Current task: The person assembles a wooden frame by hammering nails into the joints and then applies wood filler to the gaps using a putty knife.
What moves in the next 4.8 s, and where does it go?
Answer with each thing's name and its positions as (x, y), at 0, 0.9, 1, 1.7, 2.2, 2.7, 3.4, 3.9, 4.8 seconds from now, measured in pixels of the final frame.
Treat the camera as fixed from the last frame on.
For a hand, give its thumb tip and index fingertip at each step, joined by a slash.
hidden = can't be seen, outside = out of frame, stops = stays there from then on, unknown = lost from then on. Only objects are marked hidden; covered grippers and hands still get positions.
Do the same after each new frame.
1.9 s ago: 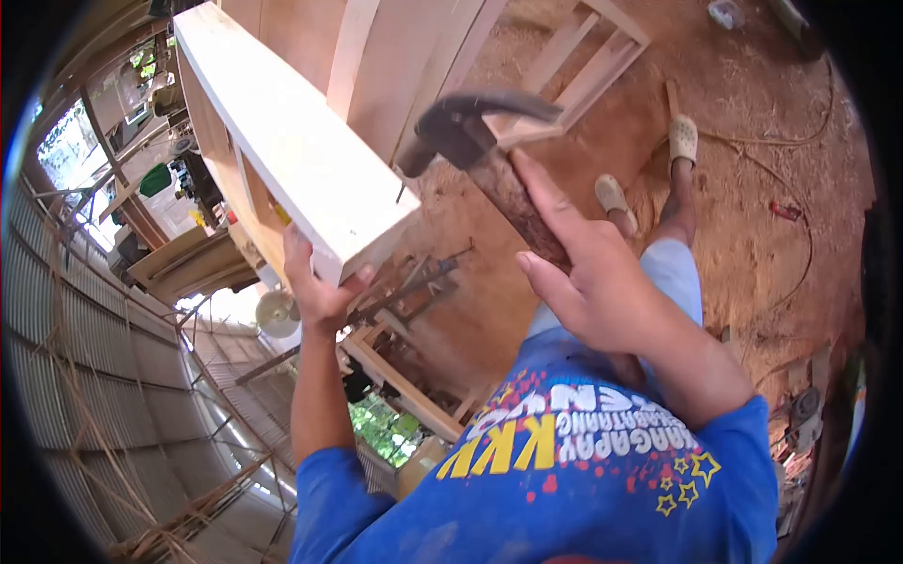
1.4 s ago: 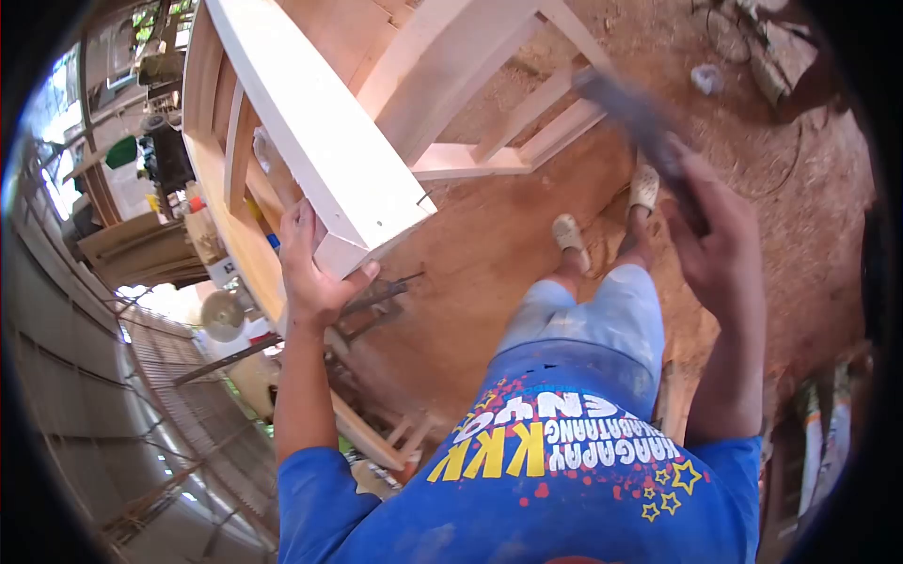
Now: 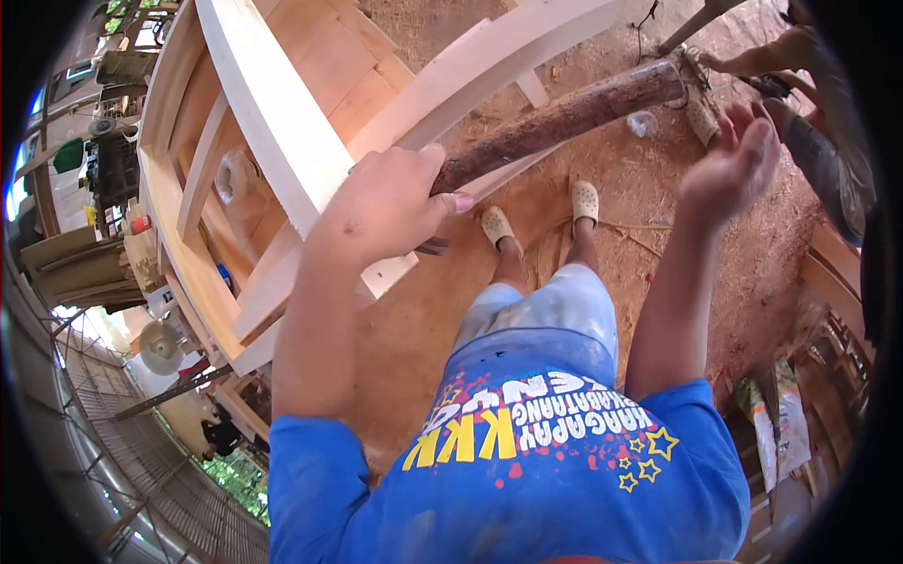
claw hammer with wooden handle: (515, 141) (510, 112) (515, 118) (441, 79) (570, 102) (652, 307) (604, 300) (612, 276) (583, 267)
left hand: (466, 199)/(421, 182) (466, 159)/(435, 159) (472, 159)/(440, 175) (447, 156)/(426, 143) (474, 214)/(485, 186) (505, 298)/(514, 248) (354, 251)/(378, 228) (411, 216)/(403, 206) (406, 215)/(396, 211)
right hand: (762, 121)/(748, 105) (736, 31)/outside (762, 70)/(714, 27) unknown

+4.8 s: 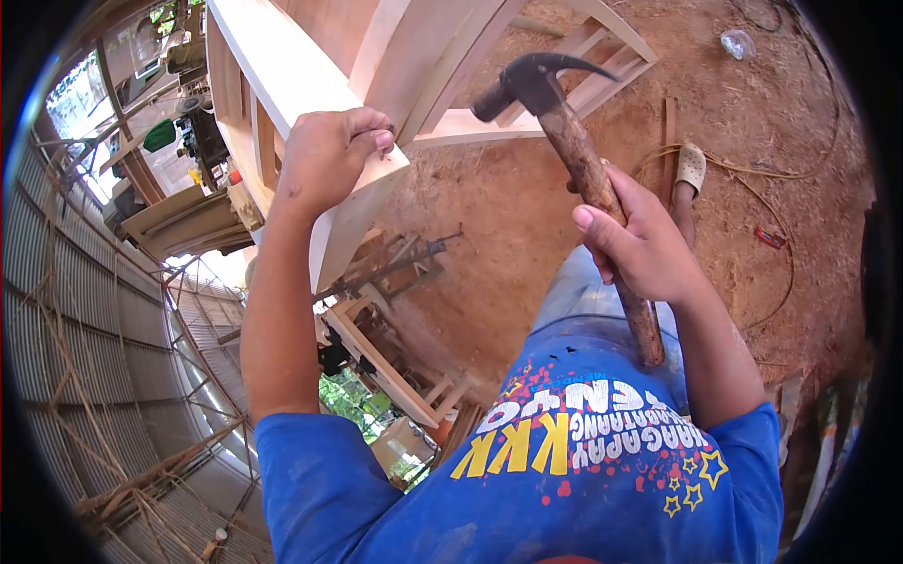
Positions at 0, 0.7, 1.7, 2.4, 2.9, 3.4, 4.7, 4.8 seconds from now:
claw hammer with wooden handle: (590, 180) (537, 148) (639, 159) (501, 184) (629, 174) (652, 227) (454, 221) (484, 192)
thin metal nail: (387, 145) (386, 148) (386, 166) stops
left hand: (381, 134)/(379, 132) (384, 135)/(379, 130) (349, 127)/(316, 82) (378, 204)/(336, 188) (371, 202)/(337, 188) (372, 206)/(336, 192) (365, 212)/(333, 196) (366, 210)/(335, 197)
right hand: (578, 211)/(573, 188) (513, 171)/(513, 162) (631, 123)/(613, 127) (490, 201)/(492, 191) (598, 171)/(589, 193) (643, 208)/(616, 243) (451, 261)/(468, 247) (466, 233)/(480, 224)

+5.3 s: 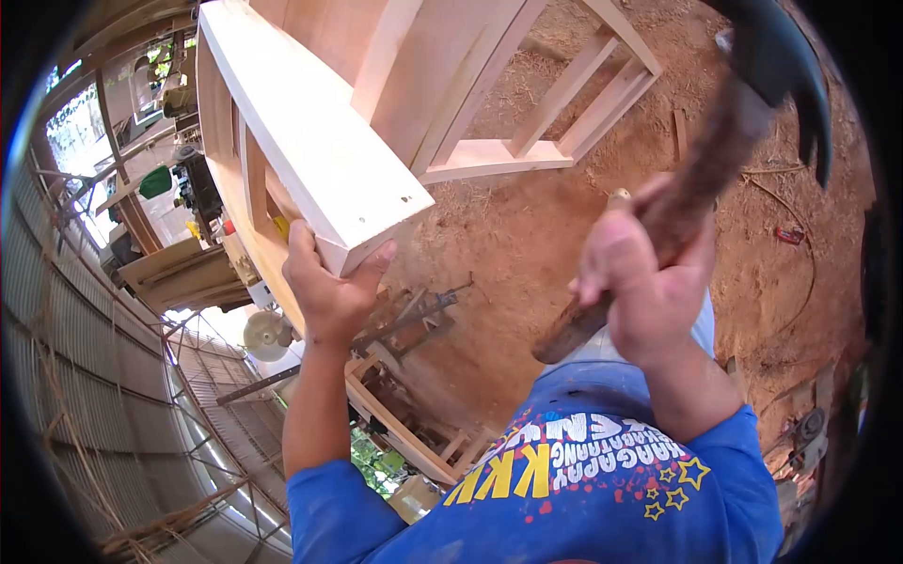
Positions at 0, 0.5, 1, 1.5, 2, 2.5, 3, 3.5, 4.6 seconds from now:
claw hammer with wooden handle: (694, 190) (550, 214) (516, 235) (650, 245) (775, 353) (734, 286) (732, 175) (688, 175) (638, 293)
left hand: (385, 245)/(341, 224) (387, 246)/(336, 230) (384, 247)/(330, 236) (371, 272)/(283, 239) (257, 380)/(269, 368) (330, 334)/(301, 316) (331, 325)/(306, 320) (254, 304)/(260, 294) (301, 161)/(302, 153)
right hand: (588, 231)/(600, 208) (523, 265)/(541, 243) (528, 290)/(537, 261) (679, 298)/(675, 262) (770, 349)/(779, 331) (721, 302)/(729, 300) (724, 191)/(729, 186) (651, 167)/(661, 168) (623, 295)/(630, 299)

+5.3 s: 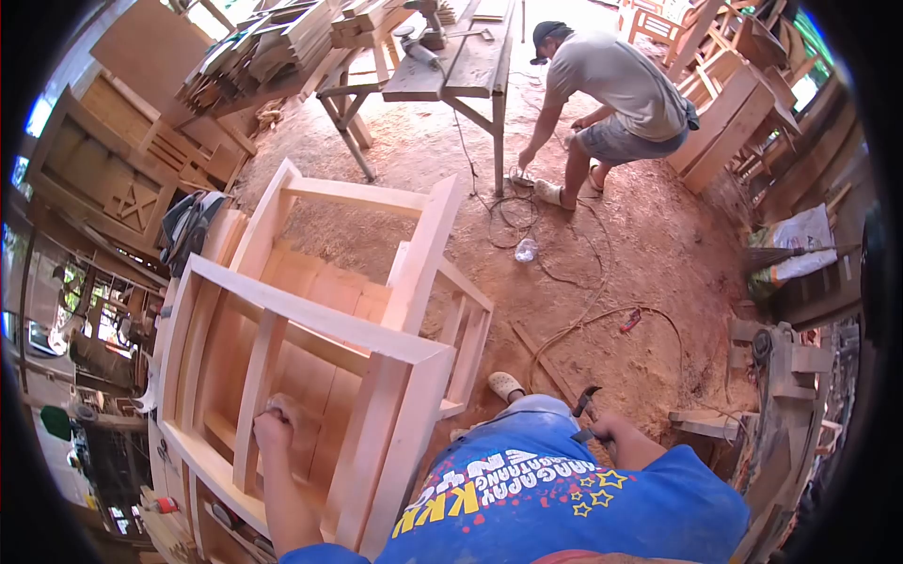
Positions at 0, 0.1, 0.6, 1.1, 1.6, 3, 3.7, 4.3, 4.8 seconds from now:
claw hammer with wooden handle: (598, 429) (599, 429) (605, 395) (587, 480) (586, 487) (577, 345) (365, 491) (329, 479) (329, 543)
left hand: (285, 419)/(283, 420) (284, 422)/(281, 422) (287, 408)/(282, 408) (302, 393)/(295, 384) (291, 419)/(285, 412) (275, 446)/(270, 449) (386, 520)/(387, 518) (355, 520)/(339, 506) outside
right hand: (592, 434)/(600, 430) (594, 434)/(597, 434) (599, 404)/(605, 402) (581, 480)/(589, 466) (580, 489)/(584, 485) (565, 353)/(582, 315) (370, 530)/(369, 527) (341, 501)/(327, 511) outside

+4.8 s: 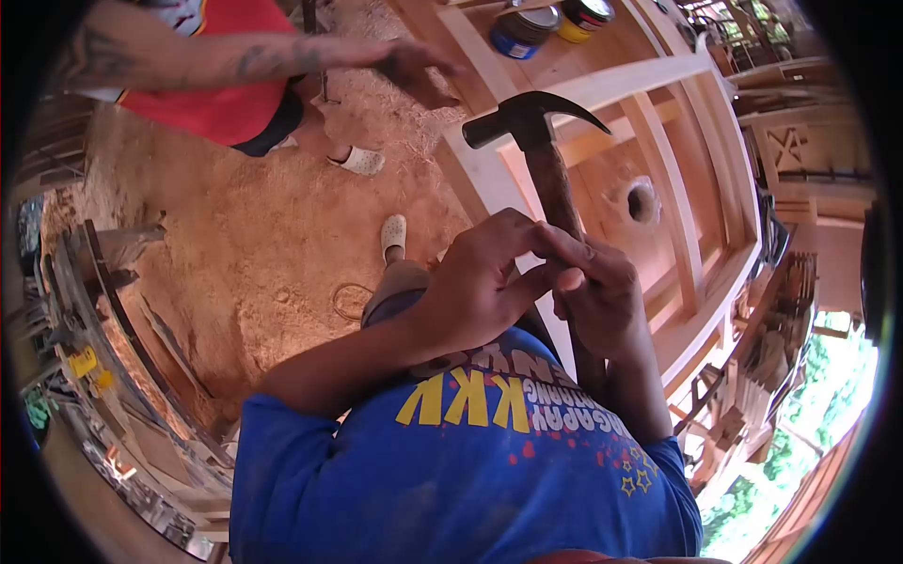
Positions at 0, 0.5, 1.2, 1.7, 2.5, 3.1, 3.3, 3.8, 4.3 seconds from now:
claw hammer with wooden handle: (562, 219) (624, 177) (553, 188) (559, 209) stops
thin metal nail: hidden (320, 125) (323, 121) (302, 194) (260, 155) (270, 180) (247, 189) (246, 184) (264, 175)
left hand: (564, 279)/(566, 259) (331, 119)/(336, 119) (336, 121)/(339, 110) (308, 192)/(314, 181) (263, 159)/(274, 151) (276, 187)/(289, 172) (251, 196)/(263, 181) (248, 191)/(259, 181) (267, 182)/(277, 173)
right hand: (544, 286)/(540, 228) (570, 182)/(592, 152) (546, 171)/(573, 145) (428, 314)/(430, 303) (397, 328)/(399, 330) (422, 323)/(424, 323) (421, 324)/(423, 324) (416, 322)/(419, 322) (424, 330)/(426, 329)

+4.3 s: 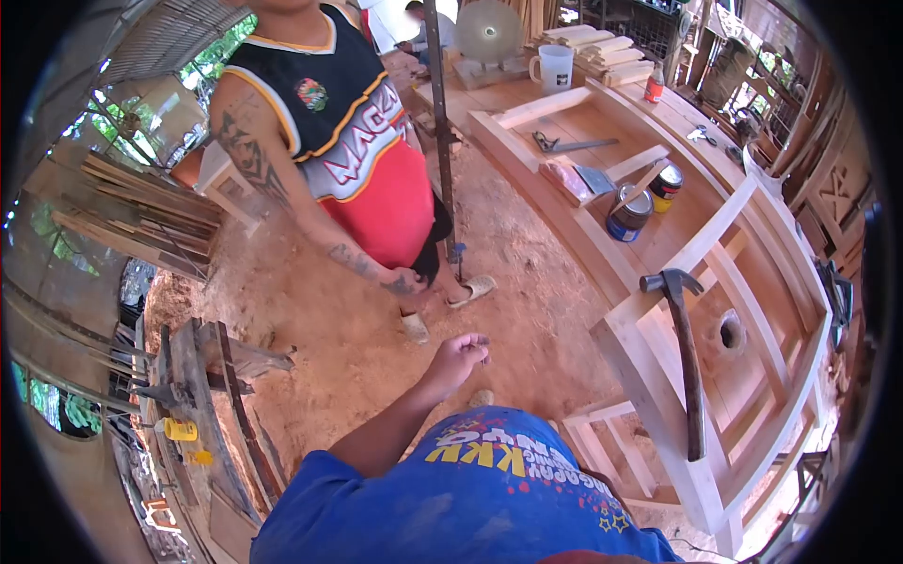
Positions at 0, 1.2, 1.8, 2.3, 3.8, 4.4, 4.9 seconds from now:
claw hammer with wooden handle: (689, 352) (689, 352) (686, 347) (685, 342) (639, 229) (627, 228) (601, 179)
thin metal nail: (480, 344) hidden hidden (564, 303) (584, 307) (607, 310) (608, 310)
left hand: (485, 350)/(488, 344) (412, 378)/(416, 372) (437, 343)/(441, 347) (561, 298)/(565, 299) (573, 293)/(579, 296) (599, 309)/(604, 312) (599, 310)/(602, 309)
right hand: (571, 475)/(572, 474) (381, 260)/(388, 268) (525, 248)/(529, 240) (665, 344)/(676, 336) (637, 246)/(643, 232) (628, 243)/(626, 226) (619, 207)/(604, 182)

